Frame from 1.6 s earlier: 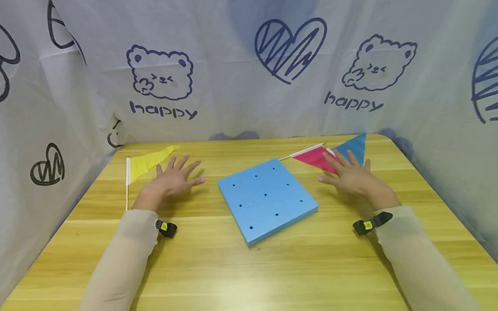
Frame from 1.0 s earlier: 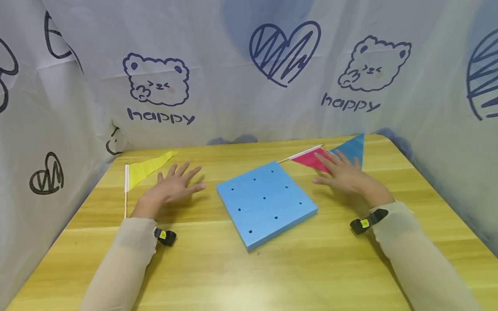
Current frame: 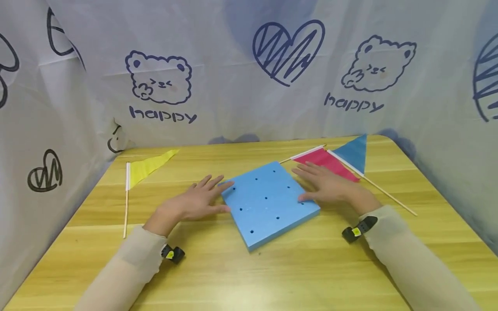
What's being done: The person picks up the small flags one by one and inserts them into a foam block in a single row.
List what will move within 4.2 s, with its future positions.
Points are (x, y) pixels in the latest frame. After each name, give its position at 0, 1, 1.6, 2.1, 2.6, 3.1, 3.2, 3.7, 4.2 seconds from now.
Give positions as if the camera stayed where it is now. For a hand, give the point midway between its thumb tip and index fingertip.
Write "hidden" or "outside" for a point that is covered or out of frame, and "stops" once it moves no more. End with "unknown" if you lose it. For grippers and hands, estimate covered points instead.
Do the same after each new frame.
left hand: (232, 193) (247, 210) (249, 209) (248, 204) unknown
right hand: (291, 182) (285, 198) (293, 211) (292, 215) (283, 214) unknown

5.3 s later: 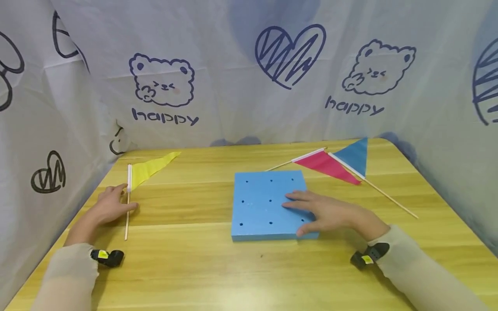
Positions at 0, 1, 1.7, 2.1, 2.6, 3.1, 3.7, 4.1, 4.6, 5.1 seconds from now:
yellow pennant flag on a stick: (137, 177) (139, 179) (150, 187) (149, 188) (149, 177) (157, 161) (168, 145) (182, 136) (201, 130) (219, 126)
left hand: (138, 192) (135, 200) (133, 205) (130, 205) (130, 196) (138, 184) (154, 173) (171, 166) (193, 161) (213, 157)

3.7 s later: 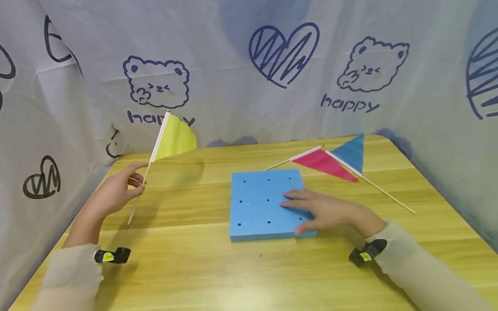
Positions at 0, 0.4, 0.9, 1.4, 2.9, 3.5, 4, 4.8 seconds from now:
yellow pennant flag on a stick: (163, 148) (178, 139) (197, 132) (215, 128) (226, 128) (235, 135) (244, 137) (244, 137)
left hand: (151, 175) (168, 168) (189, 162) (210, 158) (230, 158) (235, 165) (240, 165) (241, 166)

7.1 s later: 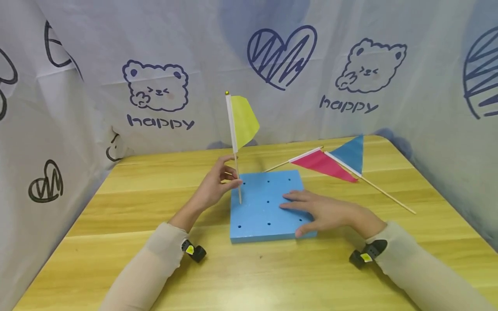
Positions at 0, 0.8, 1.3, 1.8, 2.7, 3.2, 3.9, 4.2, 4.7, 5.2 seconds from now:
left hand: (238, 168) (234, 171) (233, 191) (235, 203) (235, 207) stops

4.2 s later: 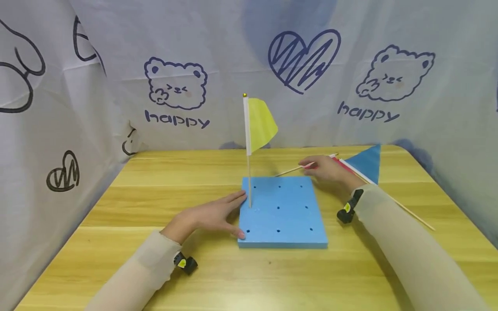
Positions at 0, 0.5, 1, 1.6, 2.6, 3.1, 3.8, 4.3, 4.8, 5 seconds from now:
pink pennant flag on a stick: (313, 164) (313, 163) (314, 167) (317, 161) (325, 158) (330, 151) (332, 140) (329, 137) (312, 132) (303, 132)
right hand: (297, 168) (294, 168) (299, 168) (305, 165) (310, 164) (318, 163) (316, 155) (311, 154) (295, 154) (287, 155)

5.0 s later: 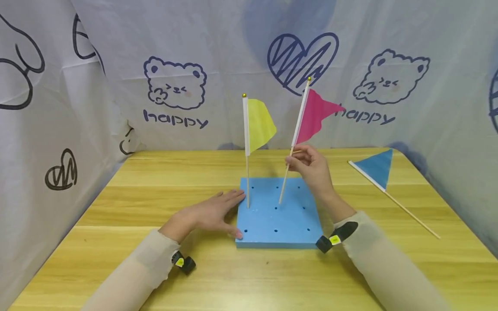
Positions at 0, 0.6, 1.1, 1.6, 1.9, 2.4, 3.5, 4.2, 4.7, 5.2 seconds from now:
pink pennant flag on a stick: (303, 131) (292, 138) (293, 139) (290, 139) (285, 145) (288, 146) (282, 145) stops
right hand: (285, 155) (278, 162) (278, 162) (276, 165) (272, 169) (274, 171) (270, 171) (286, 172) (305, 173) (328, 176)

